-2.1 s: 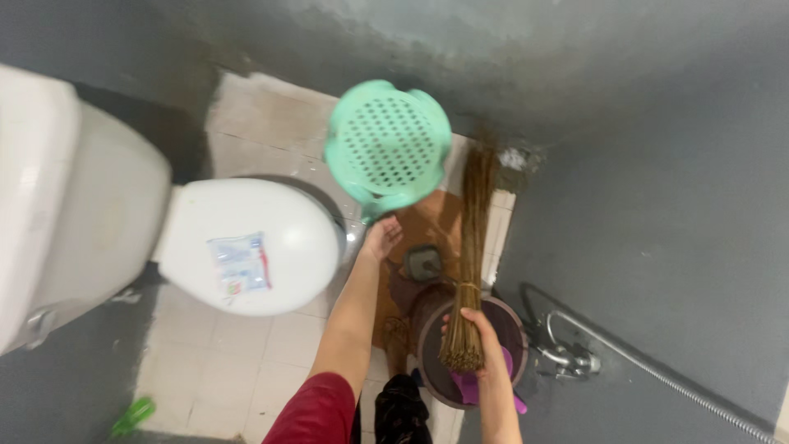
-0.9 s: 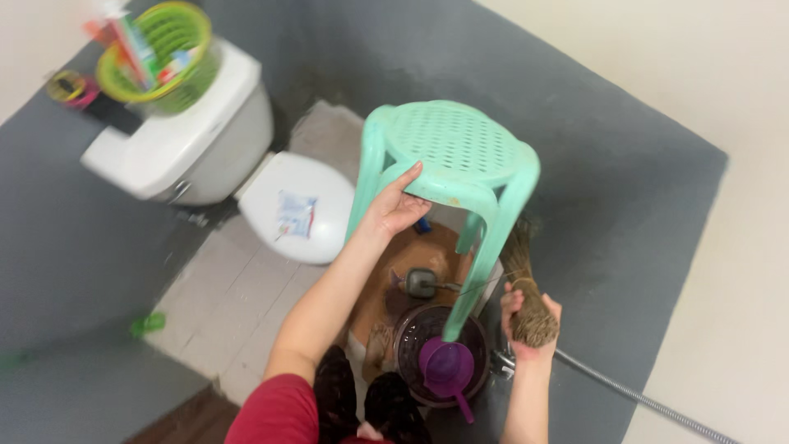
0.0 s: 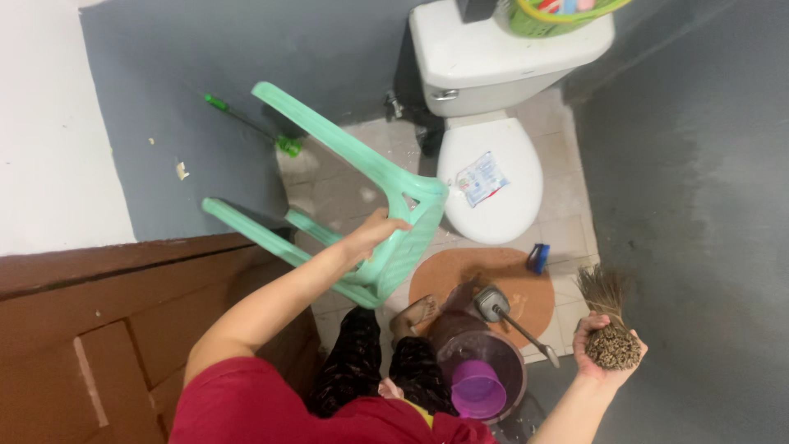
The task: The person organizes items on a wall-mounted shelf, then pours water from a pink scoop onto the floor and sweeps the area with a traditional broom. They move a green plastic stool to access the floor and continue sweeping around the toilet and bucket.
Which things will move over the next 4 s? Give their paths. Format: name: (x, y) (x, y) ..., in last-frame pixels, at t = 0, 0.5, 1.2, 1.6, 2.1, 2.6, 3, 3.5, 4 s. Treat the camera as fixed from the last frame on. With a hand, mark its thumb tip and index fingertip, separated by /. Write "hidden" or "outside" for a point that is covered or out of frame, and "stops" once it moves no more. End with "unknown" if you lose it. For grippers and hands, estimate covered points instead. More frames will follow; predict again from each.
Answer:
mint green plastic stool: (370, 222) (367, 158) (381, 163) stops
brown stick broom: (608, 321) (572, 293) (643, 292) (660, 231) (694, 224) (733, 245) (726, 258) (701, 274) (682, 286)
single thin broom stick: hidden hidden hidden hidden hidden hidden hidden (784, 175) (758, 268)
left hand: (406, 225)/(407, 222) (331, 141)/(331, 124) (523, 234)/(526, 226) (625, 229)/(613, 222) (714, 219)/(718, 211) (753, 238)/(770, 224) (745, 234)/(756, 202) (718, 236)/(721, 237) (683, 293)/(686, 291)
right hand: (637, 332)/(606, 314) (591, 302)/(567, 289) (668, 291)/(654, 282) (658, 259)/(633, 249) (683, 284)/(658, 267) (718, 312)/(678, 281) (708, 306)/(683, 281) (641, 319)/(668, 301) (601, 321)/(655, 314)

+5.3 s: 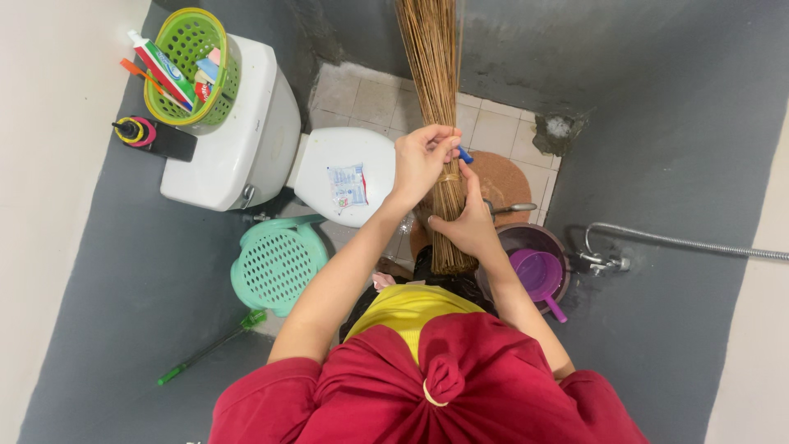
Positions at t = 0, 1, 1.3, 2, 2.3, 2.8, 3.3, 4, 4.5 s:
brown stick broom: (441, 136) (432, 129) (424, 131) (408, 216) (352, 300) (348, 371) (356, 328) (375, 318) (360, 320)
brown wooden door: (274, 306) (274, 306) (274, 306) (274, 306) (274, 306) outside outside outside outside
single thin broom stick: (461, 68) (443, 75) (458, 77) (364, 348) outside outside hidden hidden hidden
left hand: (455, 138)/(457, 131) (448, 145)/(449, 140) (443, 147)/(442, 135) (330, 335)/(329, 323) outside outside outside outside outside
right hand: (432, 220)/(463, 161) (427, 224)/(455, 165) (429, 226)/(450, 171) (401, 193)/(390, 203) (337, 286)/(337, 300) (325, 364)/(334, 375) (325, 322)/(327, 338) (345, 304)/(343, 324) (343, 312)/(342, 327)

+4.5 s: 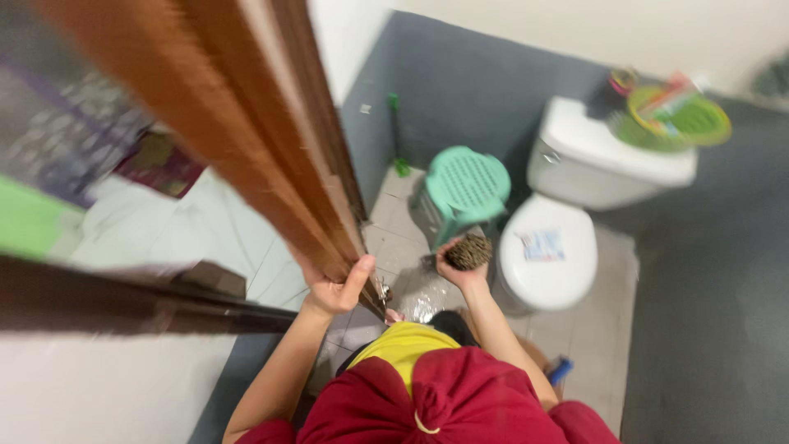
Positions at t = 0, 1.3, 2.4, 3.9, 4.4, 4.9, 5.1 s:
brown stick broom: (466, 255) (627, 260) (612, 267) (593, 412) outside outside outside
brown wooden door: (234, 142) (346, 217) stops
blue scrub brush: (558, 371) (558, 371) (558, 371) (558, 371) (558, 371) (525, 354) (578, 345)
left hand: (367, 260)/(301, 217) (564, 233)/(578, 227) (539, 255)/(543, 255) (519, 335)/(525, 337) (485, 342)/(491, 345) (498, 353)/(504, 352) (544, 343)/(553, 345)
right hand: (472, 241)/(462, 240) (628, 285)/(620, 287) (609, 266)/(601, 264) (573, 429)/(578, 442) unknown

